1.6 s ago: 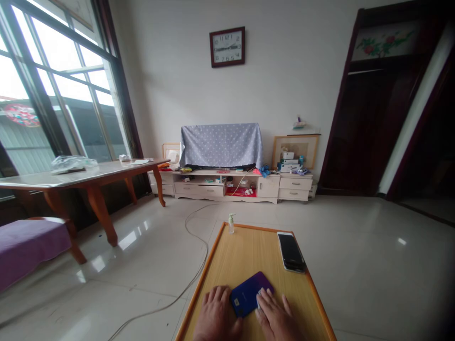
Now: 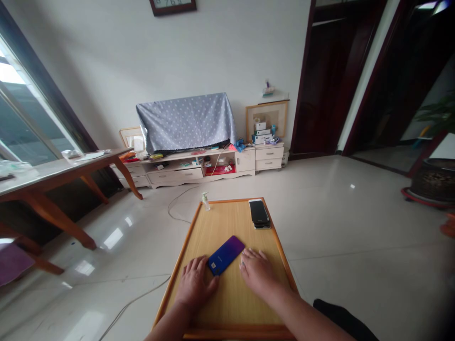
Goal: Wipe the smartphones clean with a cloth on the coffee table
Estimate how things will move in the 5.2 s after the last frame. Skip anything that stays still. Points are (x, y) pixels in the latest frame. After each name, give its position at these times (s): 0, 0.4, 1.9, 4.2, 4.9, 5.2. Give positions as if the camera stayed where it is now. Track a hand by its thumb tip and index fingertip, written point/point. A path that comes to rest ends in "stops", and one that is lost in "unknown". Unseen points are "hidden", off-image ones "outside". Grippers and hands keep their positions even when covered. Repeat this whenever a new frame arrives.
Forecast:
blue-purple smartphone: (225, 255) (227, 255) (224, 255) (263, 209) (233, 223) (218, 230)
light grey cloth: (242, 264) (248, 261) hidden (255, 263) stops
white smartphone with pale pink back: (259, 211) (259, 211) (259, 211) (258, 201) (229, 215) (219, 223)
left hand: (214, 277)/(210, 258) (218, 279)/(212, 260) (210, 269)/(215, 265) (264, 209)/(261, 208) (235, 226)/(234, 227) (221, 235)/(220, 235)
right hand: (243, 262)/(241, 255) (251, 251)/(248, 246) (238, 260)/(227, 251) (269, 210)/(267, 210) (240, 229)/(241, 223) (226, 238)/(229, 229)

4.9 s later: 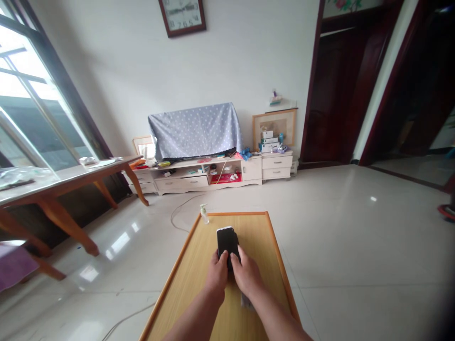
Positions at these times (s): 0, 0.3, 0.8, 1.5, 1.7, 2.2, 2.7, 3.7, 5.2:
blue-purple smartphone: (227, 245) (209, 253) (188, 268) (165, 299) (164, 303) (166, 305) (169, 302) (192, 318) (191, 315)
white smartphone with pale pink back: (226, 232) (213, 242) (200, 255) (184, 279) (183, 281) (181, 286) stops
black smartphone: hidden hidden (214, 251) (203, 271) (201, 275) stops
dark navy smartphone: hidden hidden (219, 251) (200, 262) stops
white-framed smartphone: hidden hidden (213, 254) (207, 266) (207, 266) (212, 259) (219, 242) stops
black smartphone: hidden (224, 245) (225, 257) (221, 264) (221, 264) (221, 257) (200, 243) (195, 251) (195, 251)
left hand: (228, 251)/(229, 249) (211, 261)/(212, 260) (192, 277)/(193, 278) (172, 312)/(162, 304) (172, 322)/(155, 302) (166, 331)/(157, 305) (166, 332)/(162, 301) outside/(184, 316) outside/(147, 332)
right hand: (234, 254)/(237, 245) (217, 265)/(222, 252) (198, 279)/(206, 266) outside/(174, 313) outside/(166, 331) (224, 282)/(224, 264) (210, 265)/(205, 255) (216, 315)/(212, 289) outside

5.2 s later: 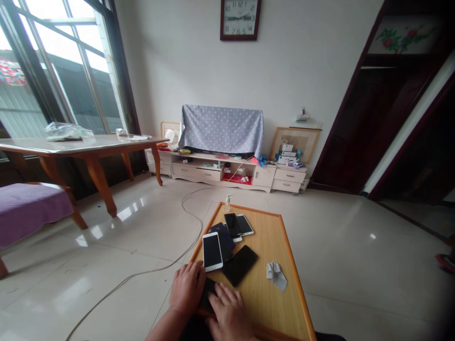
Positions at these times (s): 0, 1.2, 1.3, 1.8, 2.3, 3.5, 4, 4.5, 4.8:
black smartphone: (232, 224) (229, 222) (228, 220) (219, 219) (221, 219) (219, 224) stops
left hand: (204, 270)/(204, 265) (203, 256)/(202, 259) (203, 256)/(202, 259) (203, 254)/(202, 258) (203, 253)/(202, 253) (205, 258)/(202, 250) (215, 270)/(208, 251) (213, 272)/(209, 255) (201, 264)/(200, 252)
right hand: (207, 321)/(208, 295) (236, 221)/(233, 226) (234, 218)/(232, 222) (221, 226)/(219, 226) (219, 223)/(223, 221) (236, 229)/(237, 228) (232, 256)/(230, 252) (214, 252)/(216, 256) (221, 252)/(220, 256)

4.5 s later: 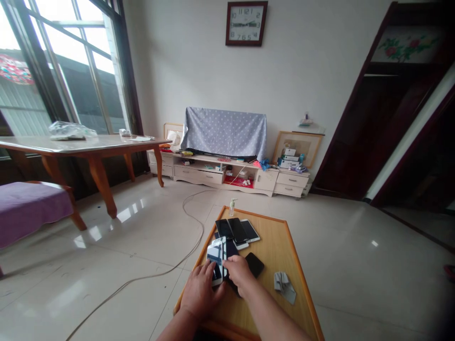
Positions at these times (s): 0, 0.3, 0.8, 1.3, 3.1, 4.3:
small clear spray bottle: (232, 207) (232, 207) (232, 207) (232, 207) (239, 221) (334, 322)
black smartphone: (227, 252) (225, 260) (235, 237) (228, 251) (233, 253) (233, 253)
left hand: (222, 283)/(217, 264) (209, 274)/(208, 260) (204, 274)/(206, 264) (206, 274)/(208, 269) unknown
right hand: (222, 261)/(224, 266) (229, 261)/(228, 266) (242, 250)/(241, 251) (230, 264)/(230, 264) (237, 217)/(237, 216) (331, 310)/(320, 293)

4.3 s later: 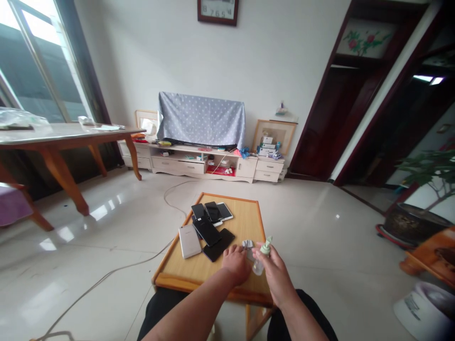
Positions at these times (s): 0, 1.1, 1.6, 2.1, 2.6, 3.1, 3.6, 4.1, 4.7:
light grey cloth: (247, 247) (218, 250) stops
small clear spray bottle: (262, 258) (227, 264) (216, 275) (221, 264) (232, 259) (221, 259) (230, 265) (215, 257) (228, 266)
left hand: (251, 264)/(251, 255) (230, 299)/(226, 288) (206, 296)/(206, 296) (203, 292)/(205, 295) (204, 297)/(205, 300) (203, 303)/(205, 303) (202, 305)/(204, 304) (202, 308)/(204, 306) (201, 313)/(203, 310)
right hand: (259, 250)/(259, 243) (223, 261)/(242, 233) (217, 252)/(223, 235) (225, 242)/(226, 235) (226, 251)/(231, 233) (218, 253)/(218, 240) (225, 257)/(226, 244) (213, 255)/(212, 241) (226, 262)/(227, 250)

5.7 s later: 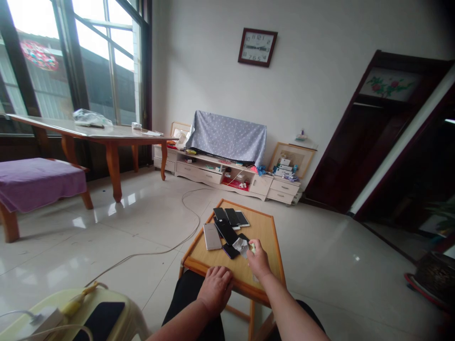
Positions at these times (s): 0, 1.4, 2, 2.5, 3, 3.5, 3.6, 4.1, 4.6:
left hand: (232, 284)/(234, 281) (245, 274)/(243, 267) (240, 281)/(242, 272) (241, 282)/(242, 273) (240, 282)/(242, 274) (239, 284)/(242, 274) (240, 284)/(242, 274) (241, 284)/(243, 274) (246, 280)/(242, 268)
right hand: (249, 251)/(249, 243) (256, 236)/(246, 249) (251, 235)/(246, 244) (251, 243)/(250, 246) unknown

